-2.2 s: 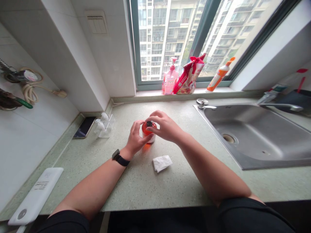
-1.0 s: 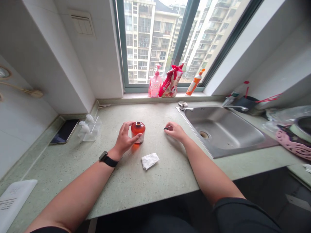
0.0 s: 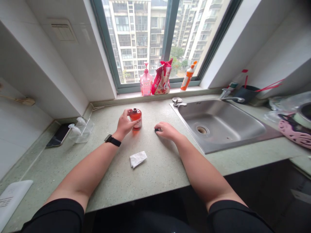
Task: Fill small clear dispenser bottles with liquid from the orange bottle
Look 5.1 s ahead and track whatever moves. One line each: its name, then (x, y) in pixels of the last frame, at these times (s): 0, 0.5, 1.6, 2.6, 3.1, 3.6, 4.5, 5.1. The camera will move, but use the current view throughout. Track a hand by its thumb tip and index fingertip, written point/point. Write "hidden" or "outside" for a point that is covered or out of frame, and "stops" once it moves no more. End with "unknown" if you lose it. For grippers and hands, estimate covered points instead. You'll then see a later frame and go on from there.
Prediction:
clear square dispenser bottle: (80, 137) (80, 137) (97, 135) (128, 140) stops
white pump head with tube: (74, 129) (74, 129) (98, 127) (129, 132) (128, 133) (127, 134) (126, 133) (124, 133)
left hand: (141, 120)/(133, 111) (139, 120)/(131, 109) (104, 137)/(95, 131) (133, 145)/(128, 135) stops
right hand: (157, 133)/(155, 131) (155, 133)/(154, 128) (145, 132)/(142, 131) (127, 137)/(132, 135) (129, 138)/(131, 133) (127, 139)/(128, 132) stops

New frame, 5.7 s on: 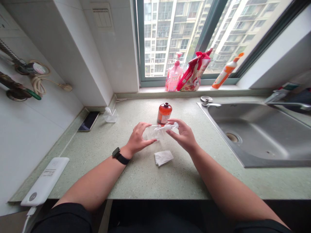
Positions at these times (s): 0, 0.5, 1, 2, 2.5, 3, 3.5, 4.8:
clear square dispenser bottle: (151, 134) (150, 133) (153, 133) (154, 133) (154, 132) (150, 128) stops
white pump head with tube: (170, 127) (175, 128) (200, 120) (200, 132) (193, 133) stops
left hand: (157, 140)/(152, 126) (156, 139)/(151, 126) (154, 138)/(151, 126) (154, 138)/(151, 127) (154, 138)/(151, 126) (151, 133)/(146, 122) stops
right hand: (166, 131)/(167, 123) (172, 131)/(173, 129) (192, 124)/(191, 120) (197, 136)/(194, 131) (193, 127)/(193, 127) (186, 120)/(185, 116) (163, 112)/(174, 102) (160, 124)/(165, 113)

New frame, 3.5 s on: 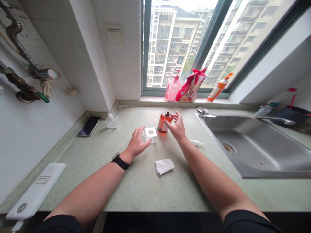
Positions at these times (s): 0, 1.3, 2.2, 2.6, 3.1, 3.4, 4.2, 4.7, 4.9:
right hand: (164, 120)/(174, 112) (161, 132)/(166, 121) (163, 130)/(167, 120) (165, 130)/(165, 120) (167, 130)/(164, 120) stops

